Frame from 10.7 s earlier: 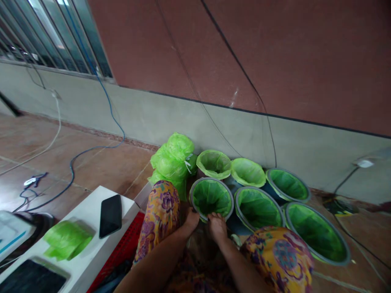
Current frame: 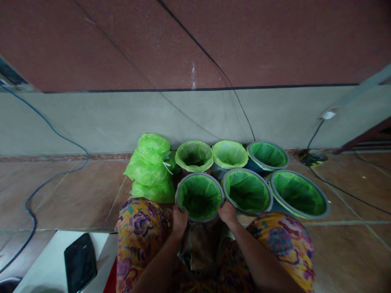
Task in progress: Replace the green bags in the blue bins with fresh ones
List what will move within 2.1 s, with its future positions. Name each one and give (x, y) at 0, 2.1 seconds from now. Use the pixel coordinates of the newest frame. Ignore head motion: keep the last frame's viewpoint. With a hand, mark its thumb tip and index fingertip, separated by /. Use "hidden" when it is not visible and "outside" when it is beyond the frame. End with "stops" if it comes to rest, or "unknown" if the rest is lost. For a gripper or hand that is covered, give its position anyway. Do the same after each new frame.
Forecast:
left hand: (184, 211)/(183, 210) (182, 208)/(177, 200)

